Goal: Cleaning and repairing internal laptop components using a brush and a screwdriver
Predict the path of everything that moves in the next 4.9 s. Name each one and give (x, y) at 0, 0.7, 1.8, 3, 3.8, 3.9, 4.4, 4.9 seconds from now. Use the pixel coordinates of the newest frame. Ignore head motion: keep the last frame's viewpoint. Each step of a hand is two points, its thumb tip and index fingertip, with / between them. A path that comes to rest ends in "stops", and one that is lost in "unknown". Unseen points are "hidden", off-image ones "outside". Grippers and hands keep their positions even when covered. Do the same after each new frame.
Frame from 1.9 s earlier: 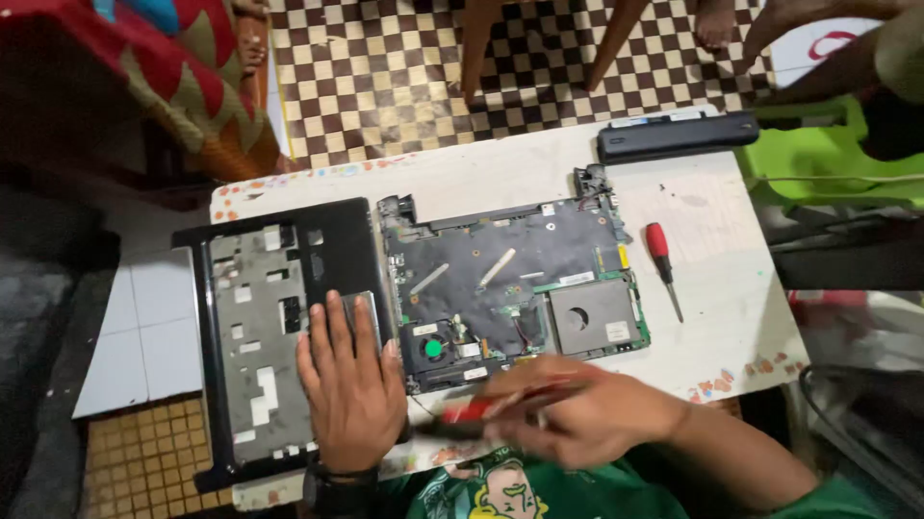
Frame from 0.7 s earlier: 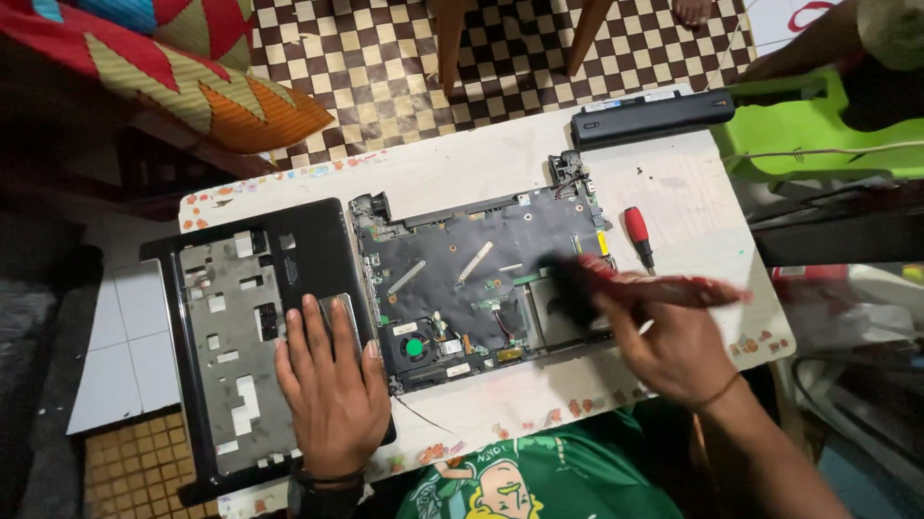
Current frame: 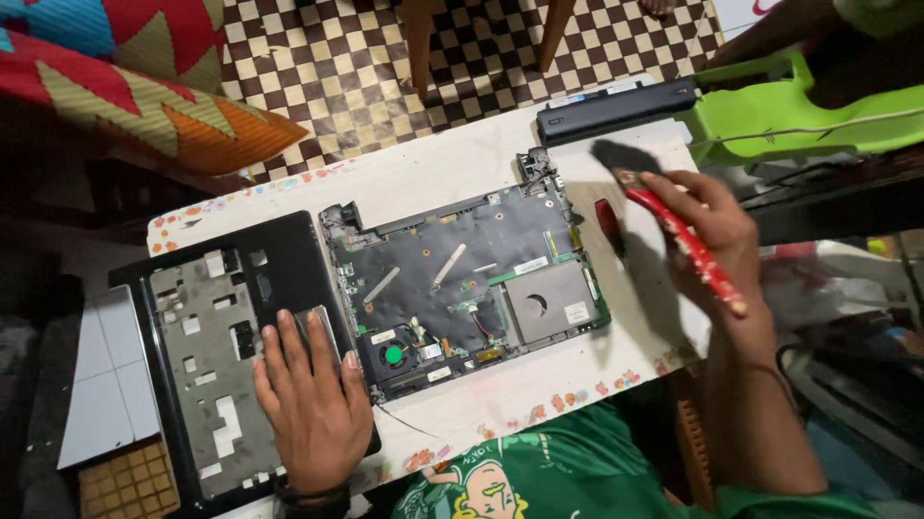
left hand: (350, 360)/(311, 314) (350, 360)/(310, 315) (351, 359)/(316, 315) (386, 334)/(353, 285) (582, 256)/(574, 257) (583, 257)/(569, 256) stops
right hand: (667, 214)/(650, 175) (656, 247)/(653, 205) (696, 254)/(661, 205) (603, 280)/(602, 274) stops

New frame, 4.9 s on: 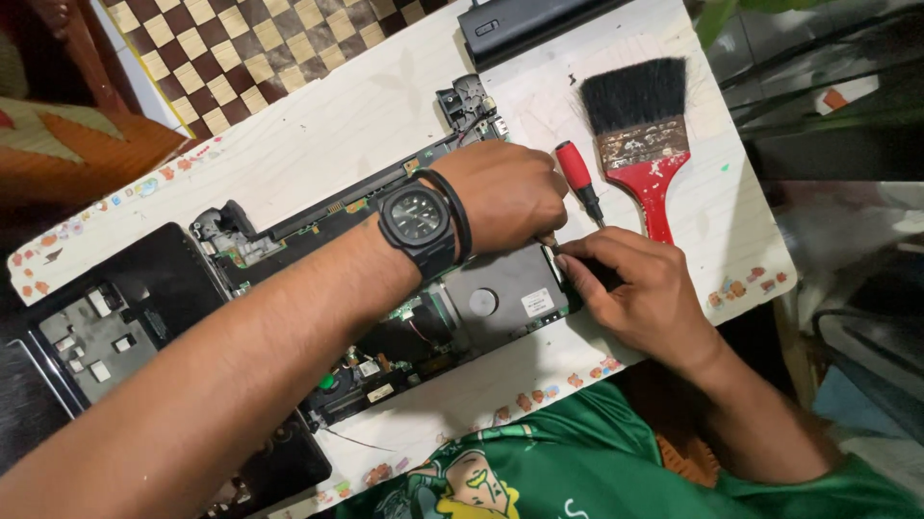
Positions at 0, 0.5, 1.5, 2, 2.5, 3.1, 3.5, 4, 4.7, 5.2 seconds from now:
red and black screwdriver: (586, 195) (586, 195) (586, 195) (586, 195) (586, 195) (586, 195) (586, 195) (586, 195) (605, 179) (621, 202)
left hand: (553, 218)/(524, 221) (555, 223)/(519, 230) (556, 215)/(520, 226) (554, 216)/(523, 233) (551, 217)/(523, 235) (551, 222)/(526, 232) (559, 225)/(553, 221) (560, 240)/(558, 225) (562, 222)/(547, 221) (560, 211)/(554, 209)
right hand: (563, 262)/(563, 257) (561, 265)/(563, 260) (566, 265)/(566, 261) (566, 268)/(566, 264) (561, 264)/(565, 258) (564, 257)/(564, 255) (569, 249)/(569, 244) (606, 212)/(622, 202) (607, 211)/(615, 201) (599, 234)/(621, 222)

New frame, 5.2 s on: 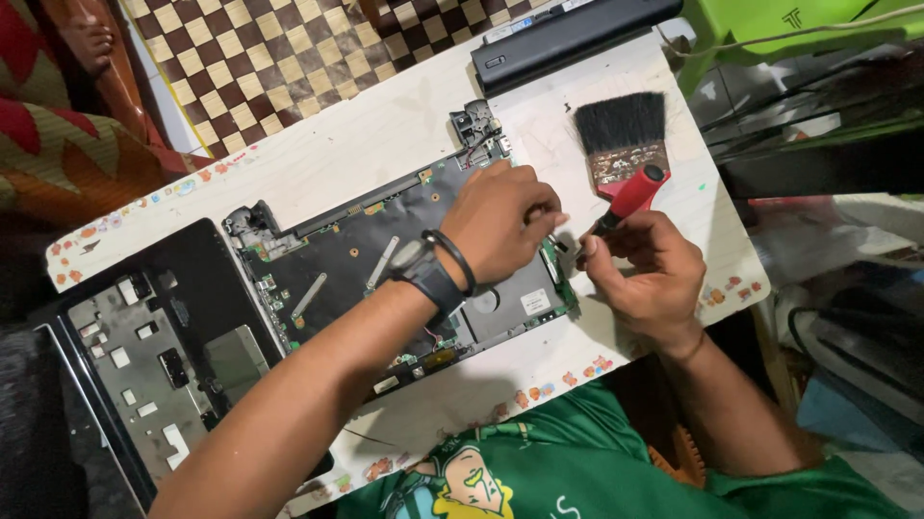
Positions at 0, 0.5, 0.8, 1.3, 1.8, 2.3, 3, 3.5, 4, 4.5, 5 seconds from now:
red and black screwdriver: (612, 216) (601, 224) (594, 233) (596, 243) (596, 250) (593, 255) (591, 254) (600, 261) (596, 259) (626, 267) (597, 296)
left hand: (557, 221)/(552, 220) (553, 216)/(556, 210) (553, 217)/(564, 209) (610, 255)/(642, 228) (624, 273)/(616, 245) (617, 273)/(608, 270) (596, 287)/(615, 242) (607, 276)/(626, 257) (624, 287)/(599, 242) (637, 285)/(655, 253) (611, 316)/(607, 295)
right hand: (592, 242)/(612, 232) (585, 243)/(594, 234) (576, 251)/(584, 242) (587, 267)/(604, 257) (584, 270)/(591, 247) (599, 274)/(600, 268) (590, 269)/(584, 255) (593, 276)/(589, 258) (582, 275)/(592, 254) (617, 274)/(631, 285) (600, 314)/(594, 306)

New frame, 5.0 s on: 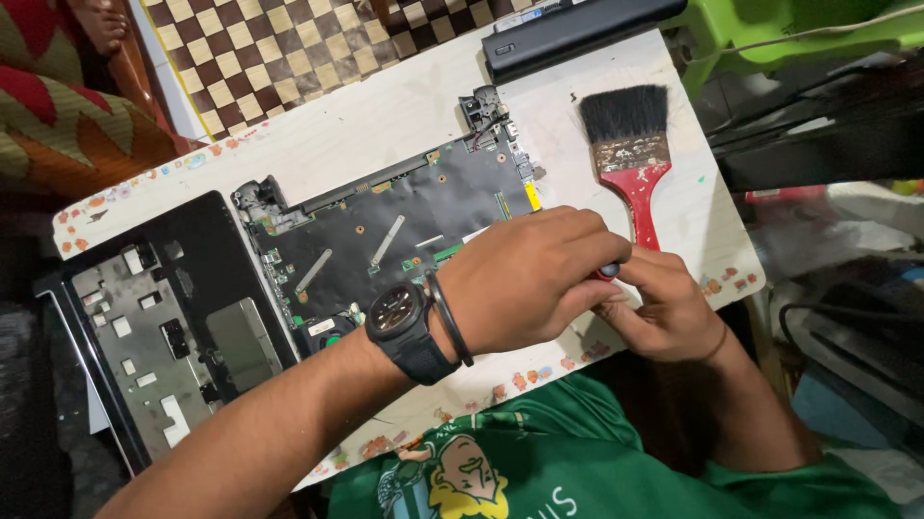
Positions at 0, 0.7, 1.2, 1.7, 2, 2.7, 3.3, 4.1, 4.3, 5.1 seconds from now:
red and black screwdriver: (599, 274) (578, 282) (576, 291) (561, 303) (567, 312) hidden hidden hidden hidden hidden
left hand: (613, 289)/(609, 269) (590, 297)/(589, 275) (588, 309)/(586, 281) (564, 318)/(563, 300) (570, 338)/(557, 310) (606, 354)/(552, 295) (588, 331)/(589, 317) (593, 329)/(579, 314) (607, 360)/(597, 293) (584, 331)/(576, 309)
right hand: (600, 296)/(594, 288) (576, 304)/(573, 297) (579, 310)/(568, 298) (563, 328)/(551, 291) (560, 328)/(552, 303) (556, 342)/(553, 302) (569, 334)/(570, 307) (575, 333)/(578, 315) (570, 328)/(564, 299) (567, 328)/(575, 308)

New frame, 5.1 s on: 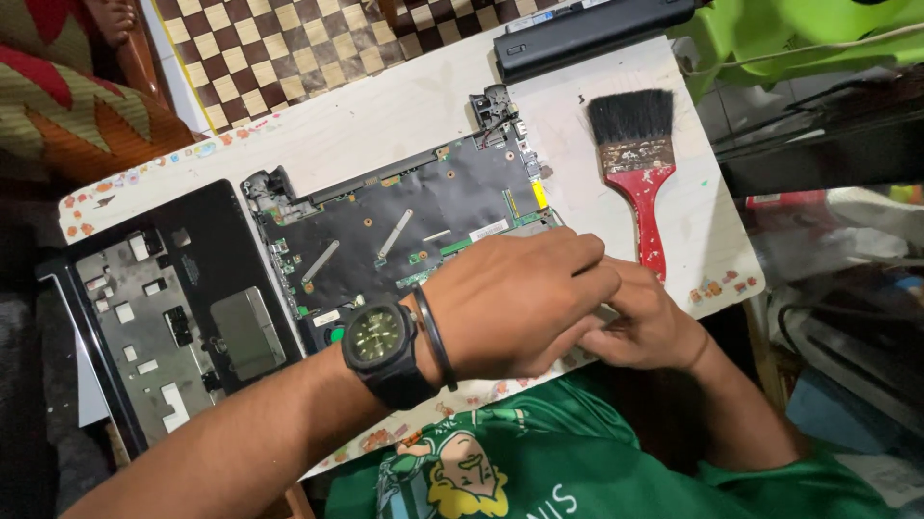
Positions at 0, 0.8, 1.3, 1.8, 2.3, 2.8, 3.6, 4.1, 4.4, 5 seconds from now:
red-handled paintbrush with black bristles: (640, 180) (640, 180) (640, 180) (640, 180) (640, 180) (640, 180) (650, 222) stops
red and black screwdriver: hidden (597, 301) (634, 254) (670, 230) (679, 190) (683, 183) (651, 233) (646, 217) (613, 220) (609, 226)
left hand: (591, 323)/(584, 302) (599, 316)/(586, 295) (551, 286)/(544, 249) (574, 245)/(563, 235) (577, 184)/(567, 179) (538, 110)/(552, 113) (510, 137)/(502, 123) (556, 225)/(560, 213) (564, 239)/(565, 231) (570, 244)/(571, 238)
right hand: (572, 325)/(579, 305) (576, 316)/(595, 313) (608, 263)/(607, 237) (637, 232)/(639, 209) (653, 186)/(655, 164) (679, 197)/(682, 200) (628, 249)/(674, 244) (633, 212)/(627, 216) (598, 215)/(598, 213) (585, 224)/(582, 206)

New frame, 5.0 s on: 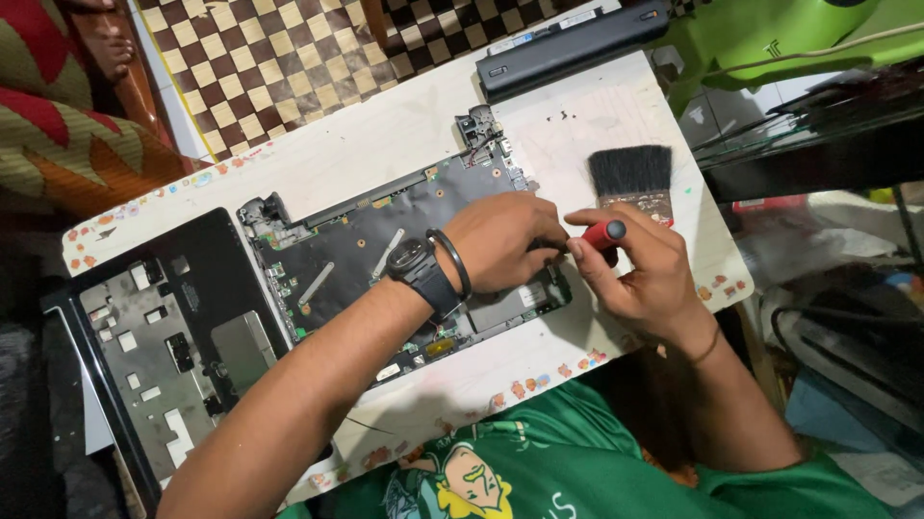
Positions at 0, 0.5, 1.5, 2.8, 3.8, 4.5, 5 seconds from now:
red and black screwdriver: (592, 239) (580, 224) (585, 244) (642, 155) (661, 145) (625, 220) (615, 225)
left hand: (559, 256)/(559, 250) (553, 256)/(547, 241) (571, 260)/(563, 254) (558, 171)/(558, 135) (569, 136)/(564, 118) (535, 244)/(537, 233) (534, 246)/(540, 236)
right hand: (569, 238)/(566, 221) (558, 240)/(601, 199) (592, 249)/(596, 205) (682, 159)/(707, 147) (699, 143)/(715, 135) (681, 182)/(661, 186) (656, 192)/(634, 199)

